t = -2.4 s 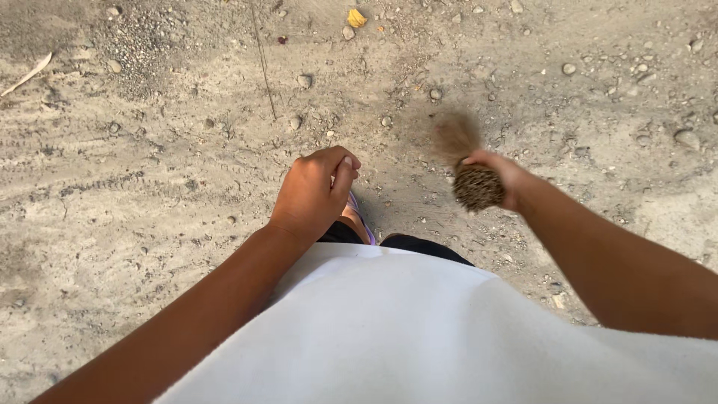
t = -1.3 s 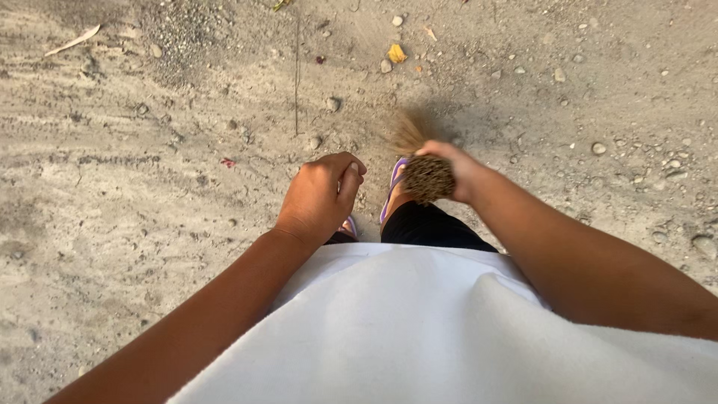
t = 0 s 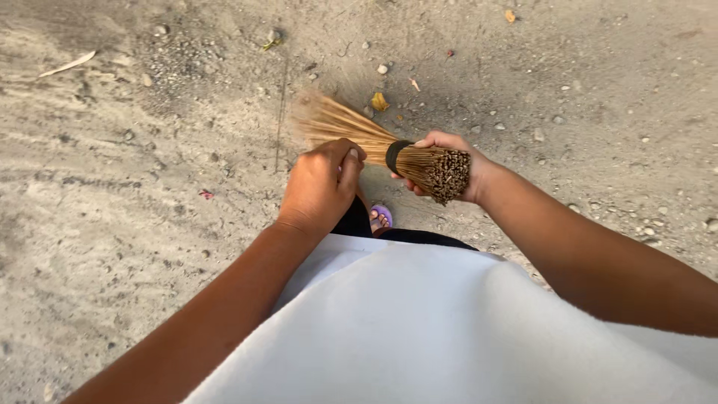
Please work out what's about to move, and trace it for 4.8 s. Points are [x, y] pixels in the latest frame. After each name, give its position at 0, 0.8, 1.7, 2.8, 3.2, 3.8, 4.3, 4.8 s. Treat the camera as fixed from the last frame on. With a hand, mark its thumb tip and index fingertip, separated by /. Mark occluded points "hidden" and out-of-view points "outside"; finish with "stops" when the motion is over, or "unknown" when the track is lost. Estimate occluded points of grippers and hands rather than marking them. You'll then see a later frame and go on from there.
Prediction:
stick broom with black band: [393, 153] [354, 62] [368, 14] outside outside outside outside outside
left hand: [353, 153]/[359, 156] [302, 8]/[309, 19] outside outside outside outside outside outside
right hand: [422, 142]/[398, 160] [365, 49]/[359, 73] outside/[376, 23] outside outside outside outside outside

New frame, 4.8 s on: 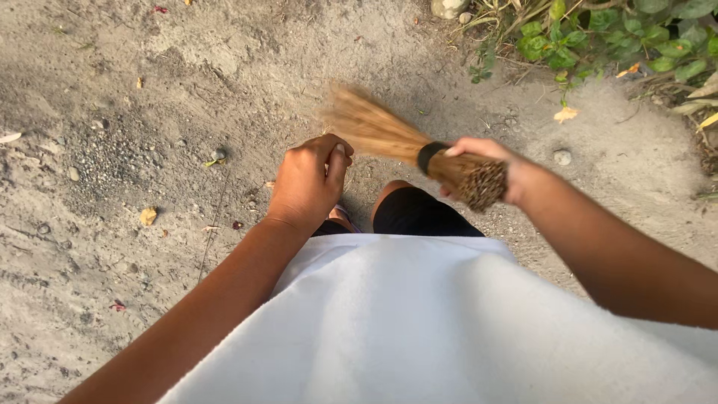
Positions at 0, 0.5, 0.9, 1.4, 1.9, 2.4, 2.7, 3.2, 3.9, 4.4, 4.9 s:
stick broom with black band: [426, 155] [424, 116] [406, 64] [464, 37] outside outside [279, 16] outside outside outside outside
left hand: [340, 150]/[347, 152] [327, 106]/[336, 112] [376, 48]/[380, 51] [401, 29]/[402, 36] [391, 3]/[392, 9] outside outside outside outside outside outside
right hand: [450, 152]/[437, 166] [423, 106]/[420, 122] [430, 40]/[414, 72] [453, 19]/[446, 42] outside/[451, 4] outside outside/[275, 22] outside outside outside outside

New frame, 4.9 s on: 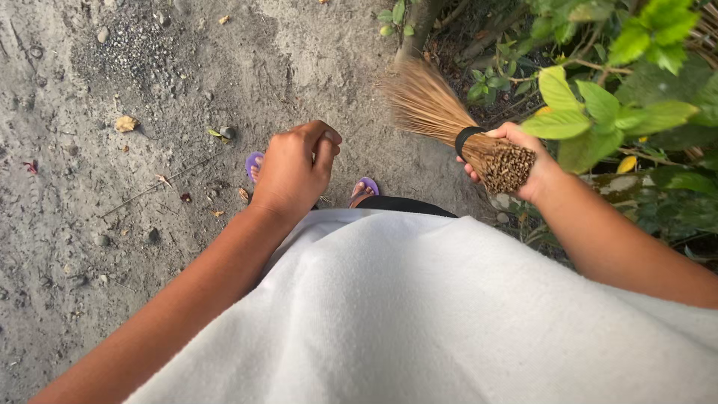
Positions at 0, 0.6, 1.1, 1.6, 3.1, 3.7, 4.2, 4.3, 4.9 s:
stick broom with black band: [463, 136] [267, 72] [304, 42] [129, 33] [117, 54] outside outside outside outside
left hand: [326, 137]/[337, 140] [143, 76]/[160, 81] [78, 37]/[104, 44] [20, 80]/[40, 73] [2, 34]/outside outside outside outside outside
right hand: [493, 134]/[465, 145] [276, 51]/[268, 72] [306, 17]/[295, 41] [129, 5]/[125, 34] [80, 66]/[110, 76] outside outside outside outside

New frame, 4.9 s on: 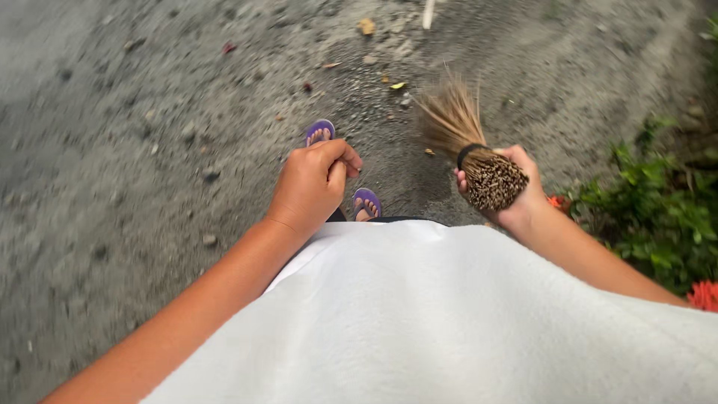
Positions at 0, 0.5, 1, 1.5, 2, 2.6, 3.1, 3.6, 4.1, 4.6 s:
stick broom with black band: [471, 154] [429, 145] [437, 8] [423, 76] [458, 107] [502, 123] [575, 109] [545, 32] outside outside
left hand: [336, 162]/[354, 165] [321, 36]/[336, 45] outside outside outside outside outside/[578, 0] outside outside outside
right hand: [498, 151]/[470, 158] [456, 122]/[437, 115] [469, 12]/[434, 12] [448, 64]/[426, 53] [473, 115]/[452, 110] [514, 116]/[498, 116] [596, 110]/[574, 104] [568, 13]/[549, 13] outside outside

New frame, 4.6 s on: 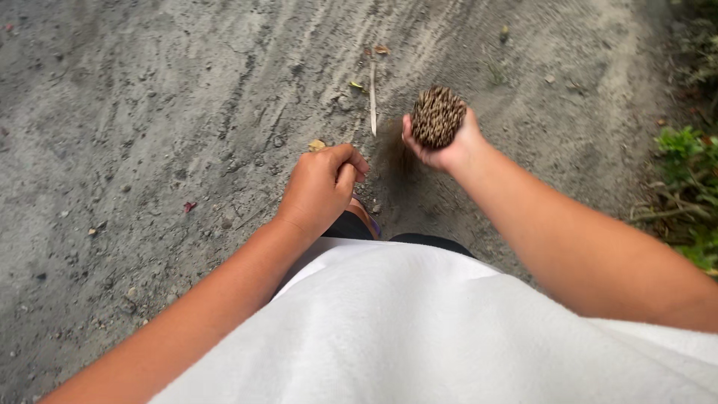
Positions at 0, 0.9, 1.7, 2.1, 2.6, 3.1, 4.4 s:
stick broom with black band: [429, 126] [353, 173] [438, 83] outside [378, 127] [327, 45] [193, 252]
left hand: [346, 166]/[361, 170] [291, 166]/[305, 162] [420, 98]/[429, 91] [428, 81]/[437, 75] [395, 120]/[404, 112] [317, 203]/[325, 192] [142, 371]/[155, 355]
right hand: [448, 101]/[420, 105] [329, 160]/[329, 178] [443, 51]/[436, 83] outside [365, 104]/[370, 130] [321, 39]/[321, 57] [172, 233]/[191, 255]

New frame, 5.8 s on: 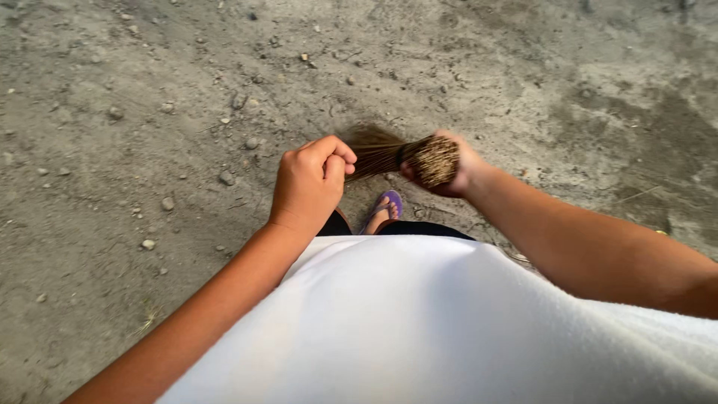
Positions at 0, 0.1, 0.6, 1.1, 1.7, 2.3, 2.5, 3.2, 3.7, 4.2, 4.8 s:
stick broom with black band: [405, 157] [444, 141] [393, 84] [428, 56] outside outside outside outside outside outside outside
left hand: [334, 153]/[349, 158] [341, 153]/[355, 158] [349, 80]/[362, 89] outside outside outside outside outside outside outside outside
right hand: [430, 137]/[407, 152] [473, 122]/[445, 134] [412, 65]/[394, 79] [470, 42]/[438, 58] outside outside outside outside outside outside outside

